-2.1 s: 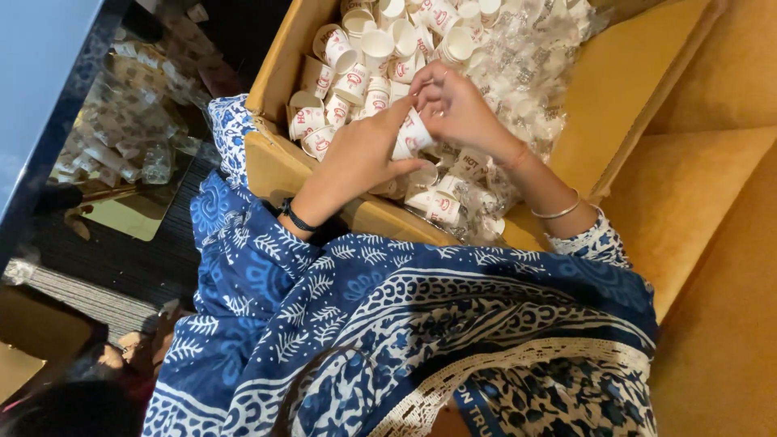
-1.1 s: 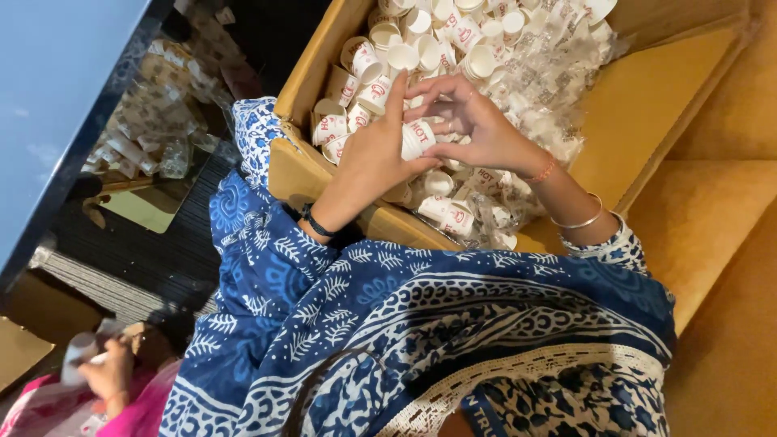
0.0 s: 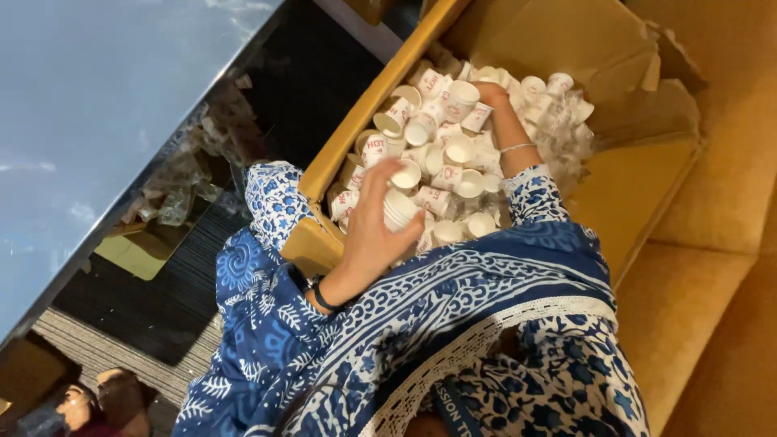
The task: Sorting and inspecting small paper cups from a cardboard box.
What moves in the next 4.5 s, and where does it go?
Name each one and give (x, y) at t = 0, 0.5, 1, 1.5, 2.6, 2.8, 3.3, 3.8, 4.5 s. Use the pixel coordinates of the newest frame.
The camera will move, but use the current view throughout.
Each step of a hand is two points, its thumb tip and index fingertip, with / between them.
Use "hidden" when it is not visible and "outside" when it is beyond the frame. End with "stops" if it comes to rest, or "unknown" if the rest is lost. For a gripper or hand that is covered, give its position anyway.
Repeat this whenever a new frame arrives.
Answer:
stack of white paper cups: (399, 211) (411, 188) (428, 179) (430, 181) (442, 179) (444, 192) (447, 191) (435, 176) (430, 175)
white paper cup with red print: hidden hidden (518, 155) (456, 188) (474, 176) hidden hidden hidden hidden
left hand: (423, 217)/(405, 173) (433, 193)/(415, 145) (440, 191)/(427, 168) (445, 197)/(435, 167) (447, 206)/(438, 173) (449, 216)/(451, 169) (453, 219)/(455, 165) (456, 200)/(443, 152) (453, 200)/(439, 148)
right hand: (452, 91)/(435, 100) (464, 154)/(447, 148) (504, 167)/(495, 142) (462, 206)/(452, 169) (473, 199)/(470, 166) (464, 214)/(458, 178) (468, 208)/(464, 172) (495, 182)/(507, 137) (496, 148)/(503, 133)

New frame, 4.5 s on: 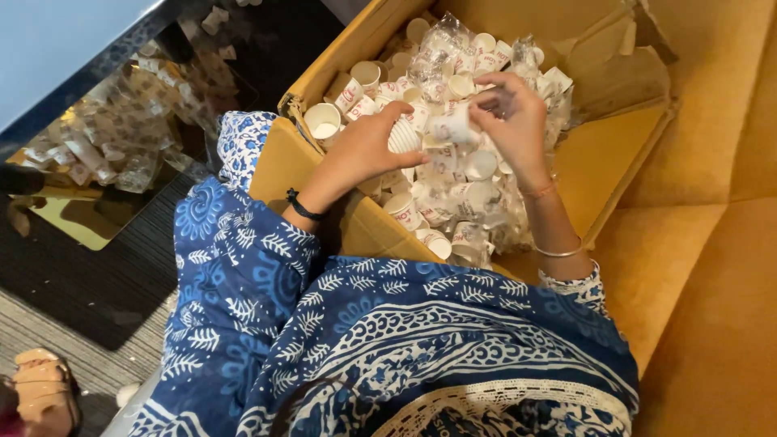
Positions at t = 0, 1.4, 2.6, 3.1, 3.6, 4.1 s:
stack of white paper cups: (404, 136) (420, 140) (417, 138) (433, 150) (432, 151) (404, 102)
white paper cup with red print: hidden hidden (488, 164) (467, 144) hidden hidden
left hand: (428, 159)/(413, 110) (432, 165)/(421, 112) (437, 160)/(425, 111) (439, 176)/(454, 116) (431, 178)/(447, 110) (421, 126)/(409, 58)
right hand: (469, 110)/(474, 93) (444, 158)/(441, 128) (490, 163)/(491, 145) (486, 125)/(479, 115) (477, 121)/(471, 117) (460, 132)/(448, 95)

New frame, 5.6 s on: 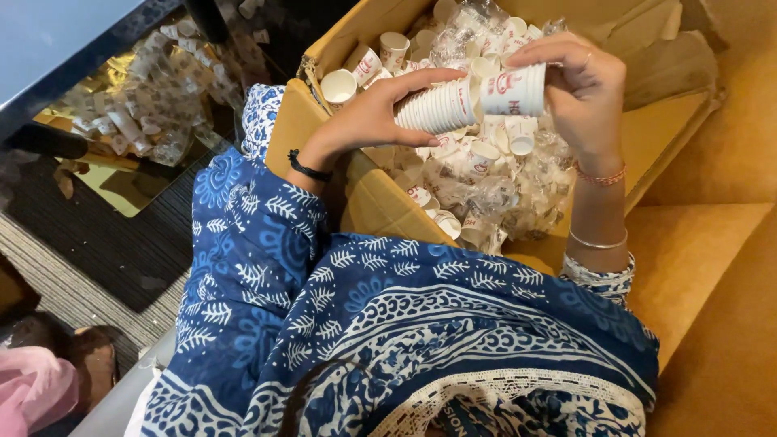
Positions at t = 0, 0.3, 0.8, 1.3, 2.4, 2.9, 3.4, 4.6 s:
stack of white paper cups: (436, 108) (437, 110) (445, 101) (439, 74) (486, 93) (540, 77) (579, 66) (549, 101)
clear plastic wrapper: hidden hidden hidden hidden (484, 195) (470, 188) (410, 98) hidden
left hand: (435, 148)/(459, 76) (435, 150)/(461, 80) (438, 144)/(454, 78) (439, 118)/(433, 35) (462, 127)/(457, 51) (445, 167)/(448, 157) (427, 49)/(430, 37) (445, 91)/(430, 83)
right hand: (528, 83)/(518, 62) (533, 73)/(527, 70) (503, 75)/(502, 56) (453, 129)/(457, 94) (509, 73)/(477, 64) unknown

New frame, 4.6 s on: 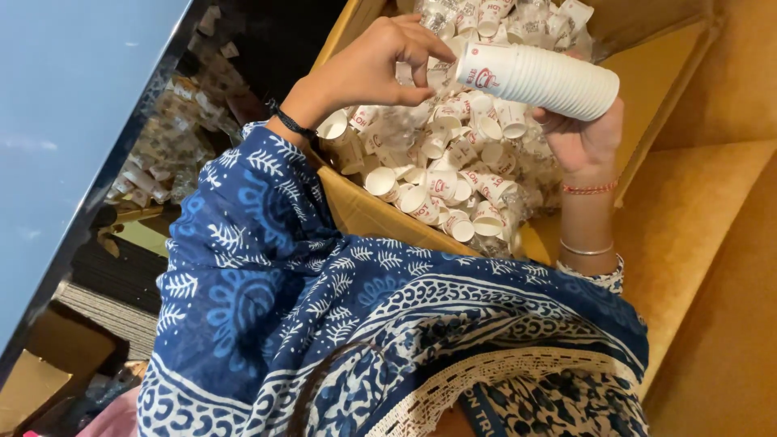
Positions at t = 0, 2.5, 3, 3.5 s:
stack of white paper cups: (538, 79) (379, 89) stops

